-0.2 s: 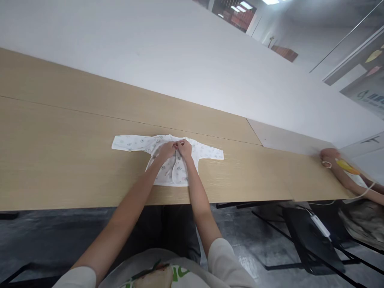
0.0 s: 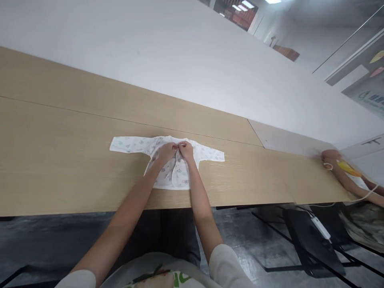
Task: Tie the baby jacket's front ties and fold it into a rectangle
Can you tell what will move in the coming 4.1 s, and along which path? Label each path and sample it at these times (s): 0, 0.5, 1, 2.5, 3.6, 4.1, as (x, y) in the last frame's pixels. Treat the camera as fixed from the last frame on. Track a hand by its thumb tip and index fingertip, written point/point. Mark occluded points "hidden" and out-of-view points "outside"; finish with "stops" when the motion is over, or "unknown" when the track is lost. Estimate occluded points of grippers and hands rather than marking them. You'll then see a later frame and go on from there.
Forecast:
left hand: (174, 147)/(178, 149) (177, 146)/(177, 147) (176, 145)/(178, 145) (175, 144)/(176, 145) (174, 146)/(176, 144) (171, 156)/(176, 156)
right hand: (179, 145)/(178, 145) (182, 148)/(180, 144) (180, 146)/(179, 144) (179, 146)/(179, 145) (181, 147)/(178, 146) (175, 157)/(175, 158)

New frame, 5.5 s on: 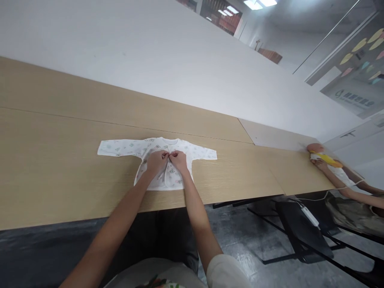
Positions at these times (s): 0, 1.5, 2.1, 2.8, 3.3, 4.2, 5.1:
left hand: (167, 154)/(168, 155) (166, 167)/(168, 167) (167, 165)/(168, 166) (168, 165)/(168, 163) (167, 165)/(168, 163) (165, 166)/(169, 161) (170, 159)/(174, 153)
right hand: (171, 156)/(169, 157) (169, 167)/(169, 168) (171, 166)/(168, 165) (169, 167)/(168, 167) (170, 166)/(168, 168) (170, 168)/(167, 170) (168, 192)/(165, 185)

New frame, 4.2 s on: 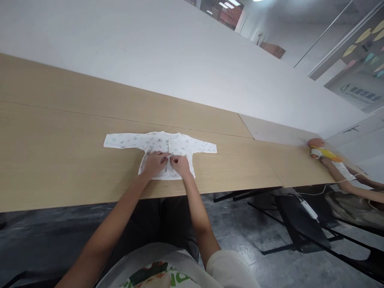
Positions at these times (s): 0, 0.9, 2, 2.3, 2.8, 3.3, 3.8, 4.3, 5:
white patterned baby jacket: (167, 154) (168, 154) (167, 156) (169, 129) (163, 150) (166, 160) stops
left hand: (166, 158)/(170, 154) (171, 152)/(174, 147) (145, 137)/(141, 134) (138, 108)/(129, 106) (115, 146)/(116, 147) (99, 167)/(110, 166) (154, 144)/(151, 148) (154, 136)/(152, 130) (151, 172)/(153, 167)
right hand: (171, 160)/(168, 162) (169, 182)/(167, 176) (193, 142)/(192, 142) (202, 115)/(201, 116) (198, 153)/(199, 156) (211, 170)/(205, 169) (213, 171)/(206, 166) (213, 172)/(207, 166) (218, 165)/(217, 161)

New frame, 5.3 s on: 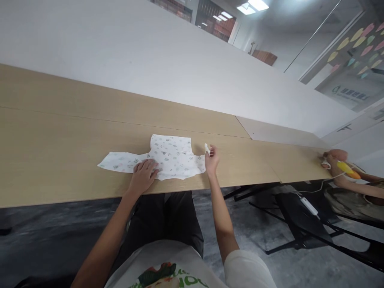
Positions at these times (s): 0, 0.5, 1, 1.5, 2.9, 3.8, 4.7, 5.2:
left hand: (156, 169)/(158, 165) (156, 170)/(158, 165) (156, 170)/(158, 165) (162, 171)/(165, 166) (119, 165)/(101, 164) (158, 171)/(162, 160) (142, 172)/(151, 169) (148, 173)/(153, 167)
right hand: (208, 153)/(209, 147) (165, 167)/(162, 158) (173, 161)/(168, 155) (180, 172)/(178, 166) (197, 174)/(194, 171) (172, 161)/(174, 154) (198, 168)/(192, 168) (197, 170)/(191, 168)

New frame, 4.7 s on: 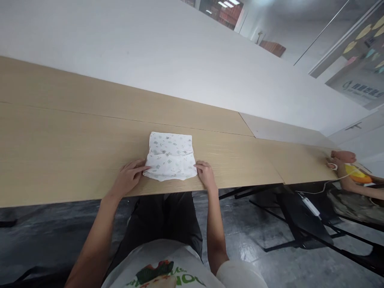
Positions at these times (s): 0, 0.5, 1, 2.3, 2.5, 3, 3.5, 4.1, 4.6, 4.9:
left hand: (140, 171)/(150, 167) (146, 173)/(152, 166) (147, 168)/(151, 166) (144, 171)/(150, 168) (141, 171)/(151, 167) (147, 171)/(151, 167) (150, 148)/(142, 141) (155, 148)/(147, 138) (151, 148)/(147, 143) (150, 147)/(147, 144)
right hand: (198, 167)/(192, 167) (197, 170)/(191, 167) (198, 170)/(191, 168) (192, 161)/(187, 156) (199, 166)/(192, 165) (196, 172)/(193, 169) (187, 151)/(191, 146) (193, 152)/(193, 144) (194, 154)/(192, 152) (196, 154)/(192, 153)

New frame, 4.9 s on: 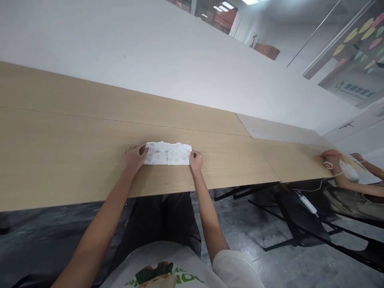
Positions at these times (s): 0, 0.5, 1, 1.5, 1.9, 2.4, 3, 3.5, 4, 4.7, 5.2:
left hand: (148, 149)/(145, 146) (149, 151)/(146, 146) (149, 151)/(146, 146) (149, 151)/(145, 146) (149, 151)/(145, 146) (148, 150)/(145, 146) (148, 151)/(145, 146) (149, 151)/(145, 146) (149, 151)/(145, 146) (151, 144)/(149, 141) (148, 134)/(147, 135)
right hand: (193, 155)/(189, 154) (193, 155)/(189, 153) (193, 155)/(189, 153) (193, 155)/(189, 153) (193, 155)/(190, 153) (193, 155)/(189, 153) (193, 155)/(189, 153) (193, 155)/(189, 153) (193, 155)/(189, 153) (187, 147)/(187, 144) (192, 138)/(195, 142)

